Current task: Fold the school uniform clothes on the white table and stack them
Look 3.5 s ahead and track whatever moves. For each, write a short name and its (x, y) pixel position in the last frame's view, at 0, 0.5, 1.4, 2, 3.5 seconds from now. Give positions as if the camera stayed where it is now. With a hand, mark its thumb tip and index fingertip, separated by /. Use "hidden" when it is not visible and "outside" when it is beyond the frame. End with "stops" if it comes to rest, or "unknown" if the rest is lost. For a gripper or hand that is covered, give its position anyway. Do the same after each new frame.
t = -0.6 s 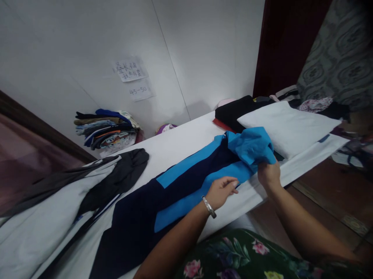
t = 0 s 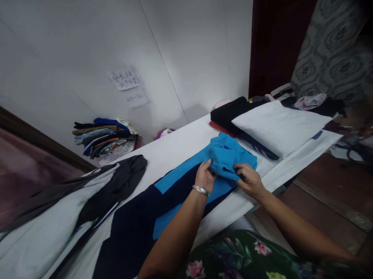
left hand: (211, 159)/(212, 156) (189, 161)/(190, 160) (201, 173)/(201, 176) (204, 168)/(205, 169) (204, 160)/(205, 152)
right hand: (234, 176)/(237, 179) (234, 173)/(232, 174) (243, 171)/(239, 163) (222, 176)/(219, 176) (224, 148)/(232, 156)

